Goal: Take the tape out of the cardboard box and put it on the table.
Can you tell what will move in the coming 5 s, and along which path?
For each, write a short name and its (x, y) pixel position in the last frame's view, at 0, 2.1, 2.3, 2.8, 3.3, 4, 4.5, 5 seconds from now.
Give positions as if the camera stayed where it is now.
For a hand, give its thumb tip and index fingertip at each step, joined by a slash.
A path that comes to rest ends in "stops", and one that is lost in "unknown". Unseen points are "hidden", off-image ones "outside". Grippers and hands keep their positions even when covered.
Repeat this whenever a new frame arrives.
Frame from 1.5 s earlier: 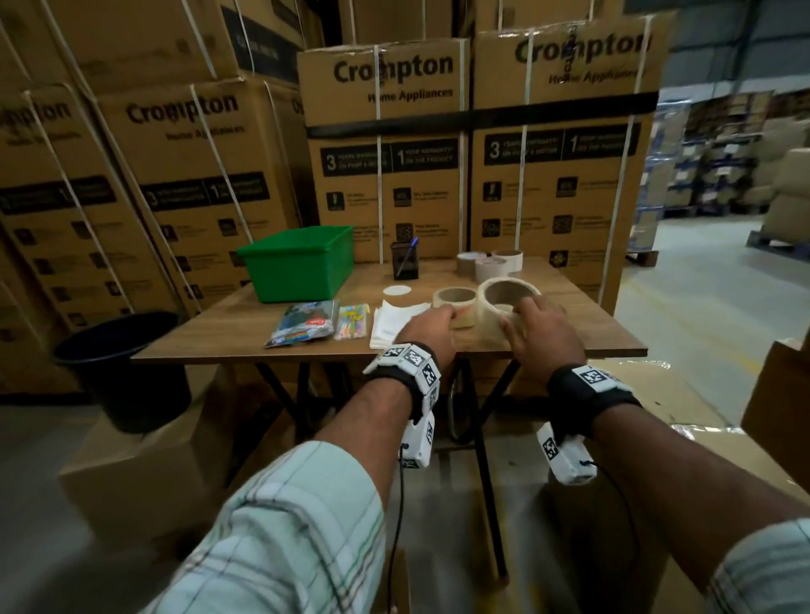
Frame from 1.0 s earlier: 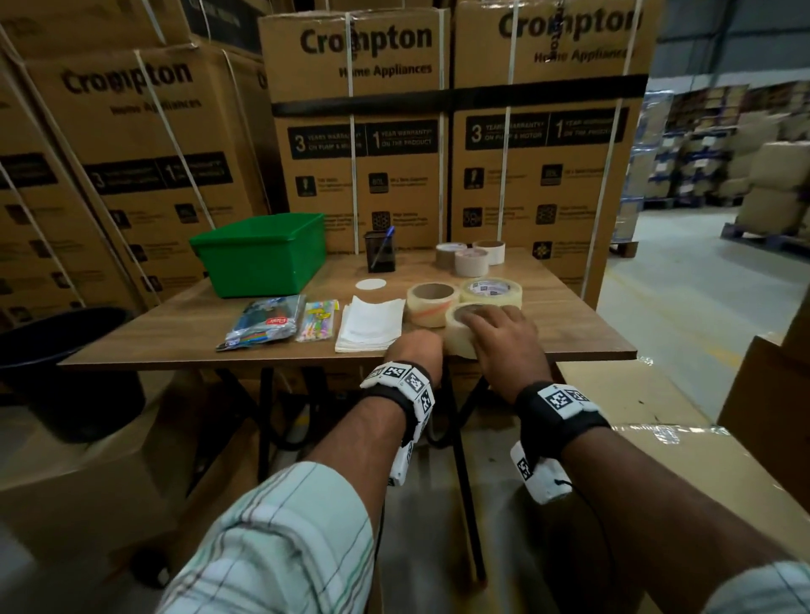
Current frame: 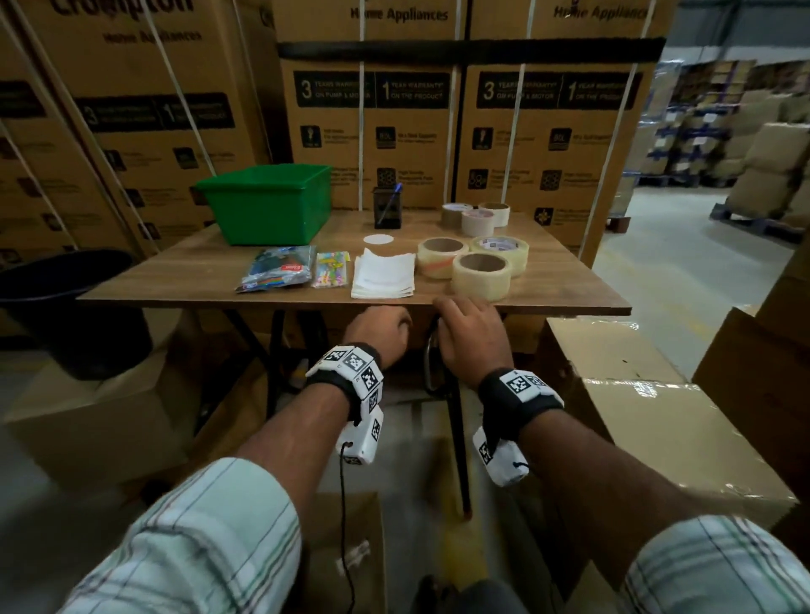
narrow orange-printed tape roll: hidden hidden hidden (289, 450) (388, 359) (575, 273) (581, 271) (575, 260)
left hand: (405, 324)/(411, 325) (311, 541)/(310, 545) (301, 532)/(300, 535) (276, 453)/(273, 464) (381, 323)/(392, 357) (544, 239)/(555, 284) (549, 281)/(545, 278) (543, 293)/(539, 283)
right hand: (444, 327)/(436, 306) (317, 552)/(320, 538) (301, 539)/(303, 532) (310, 464)/(296, 439) (392, 362)/(387, 325) (561, 279)/(565, 234) (564, 275)/(573, 240) (560, 271)/(576, 235)

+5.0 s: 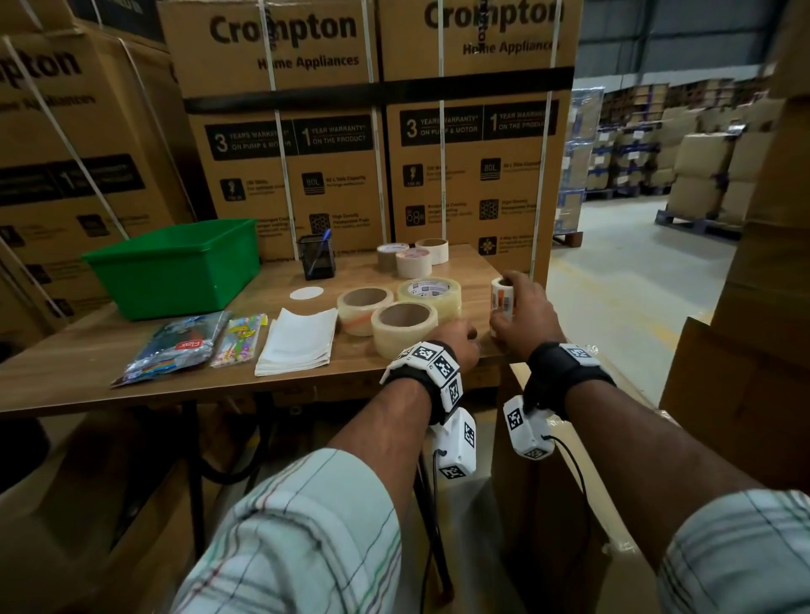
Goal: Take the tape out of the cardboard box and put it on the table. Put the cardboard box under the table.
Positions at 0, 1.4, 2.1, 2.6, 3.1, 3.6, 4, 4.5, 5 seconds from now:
small open cardboard box: outside outside outside outside outside outside (269, 596) (272, 522) (283, 530)
left hand: (475, 343)/(472, 330) (283, 410)/(298, 407) outside outside outside outside outside (247, 567)/(255, 560) (233, 559)/(245, 533)
right hand: (492, 315)/(504, 273) (334, 407)/(334, 402) outside outside outside/(324, 588) outside outside (287, 557)/(286, 553) (276, 540)/(274, 530)

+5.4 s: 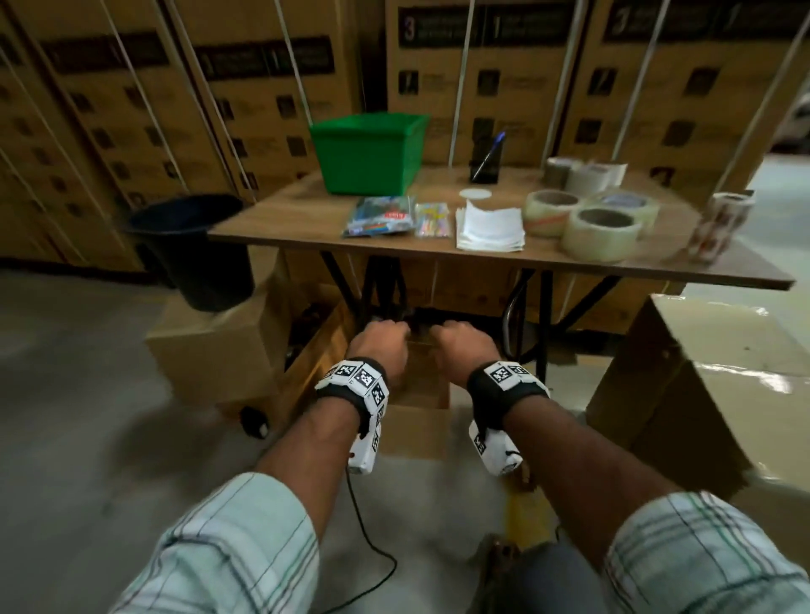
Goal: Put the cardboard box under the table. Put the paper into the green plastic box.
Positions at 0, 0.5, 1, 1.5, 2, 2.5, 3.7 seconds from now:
stack of white paper: (490, 228) (490, 228) (490, 228) (490, 228) (490, 228) (485, 228) (506, 61)
left hand: (401, 339)/(410, 335) (400, 237)/(402, 235) (397, 112)/(403, 126) (443, 147)/(448, 158) (473, 205)/(485, 212) (465, 226)/(464, 241) (483, 40)/(479, 69)
right hand: (433, 351)/(435, 340) (421, 273)/(424, 266) (427, 163)/(429, 162) (481, 156)/(483, 158) (512, 212)/(515, 213) (502, 227)/(517, 217) (530, 59)/(535, 49)

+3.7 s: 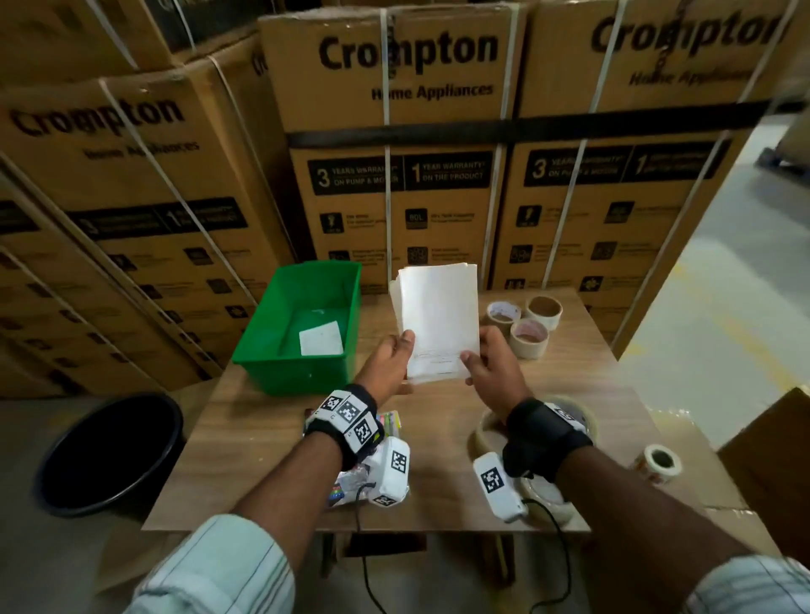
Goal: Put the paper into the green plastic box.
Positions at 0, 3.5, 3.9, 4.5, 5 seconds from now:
stack of white paper: (438, 322) (329, 316) (335, 323) (328, 316) (337, 320)
left hand: (412, 331)/(411, 342) (319, 331)/(316, 333) (315, 326)/(316, 329) (310, 331)/(313, 307) (327, 326)/(322, 306)
right hand: (463, 350)/(467, 339) (332, 302)/(342, 304) (345, 290)/(349, 293) (345, 297)/(339, 297) (348, 296)/(343, 295)

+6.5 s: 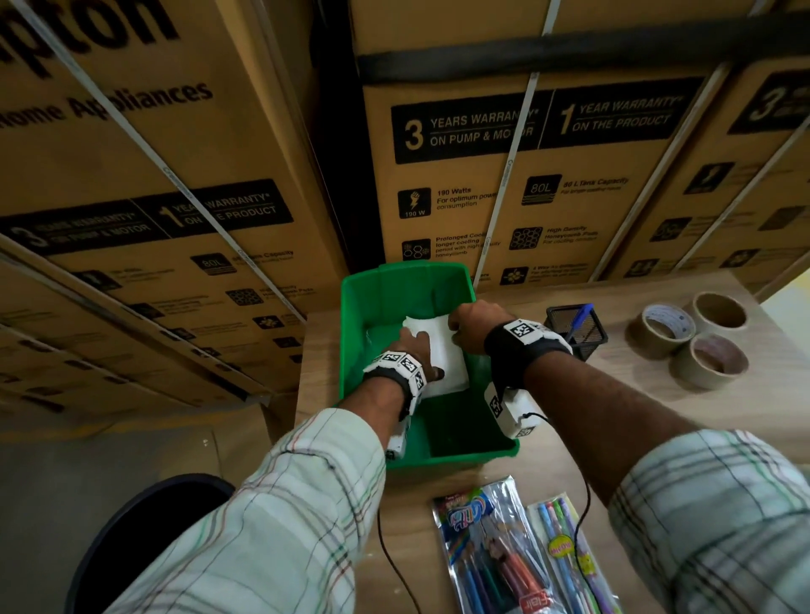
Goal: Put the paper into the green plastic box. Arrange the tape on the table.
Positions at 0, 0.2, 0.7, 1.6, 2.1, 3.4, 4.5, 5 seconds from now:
thin tape roll with pink core: (709, 361) (709, 361) (709, 361) (709, 361) (709, 361) (718, 353) outside outside
thin tape roll with brown core: (716, 315) (716, 315) (716, 315) (716, 315) (716, 315) (737, 328) outside outside
left hand: (441, 374)/(419, 340) (435, 361)/(414, 342) (503, 363)/(489, 357) (807, 542)/(782, 527) (782, 443)/(759, 438) (753, 366)/(738, 354) outside outside
right hand: (458, 333)/(456, 325) (457, 339)/(453, 329) (524, 391)/(515, 373) outside outside/(805, 447) (769, 343)/(747, 338) outside outside

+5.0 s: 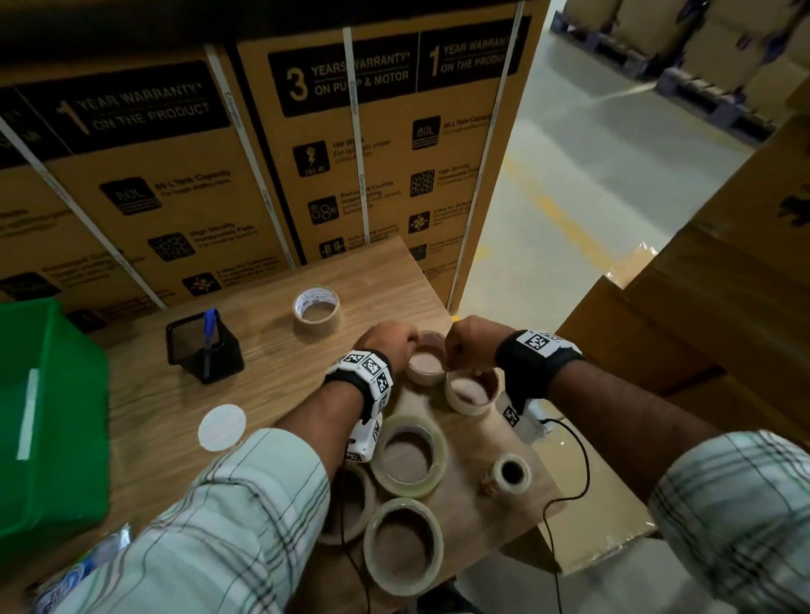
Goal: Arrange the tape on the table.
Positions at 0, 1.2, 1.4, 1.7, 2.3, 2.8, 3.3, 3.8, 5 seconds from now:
thin tape roll with pink core: (427, 358) (428, 357) (428, 357) (423, 355) (415, 353) (412, 366) (408, 383) stops
thin brown tape roll with white printed core: (316, 311) (412, 300) (442, 300) (458, 301) (451, 335) (455, 341) (453, 358) stops
wide clear tape roll with orange mark: (347, 504) (347, 504) (347, 504) (347, 504) (347, 504) (347, 504) (347, 504) (347, 493) (301, 443)
yellowish clear tape roll with printed core: (408, 454) (408, 454) (408, 454) (408, 454) (408, 454) (408, 454) (408, 454) (398, 445) (388, 456)
left hand: (413, 341)/(418, 344) (403, 313)/(412, 310) (433, 314)/(444, 312) (465, 346)/(442, 328) (445, 371)/(427, 363) (442, 364)/(431, 362) (362, 445)/(357, 446) (342, 536)/(344, 510) (297, 475)/(298, 461)
right hand: (449, 363)/(460, 369) (442, 328)/(432, 295) (458, 322)/(450, 317) (476, 315)/(471, 317) (466, 350)/(468, 352) (469, 349)/(460, 342) (411, 435)/(412, 427) (385, 502)/(375, 472) (372, 483)/(378, 444)

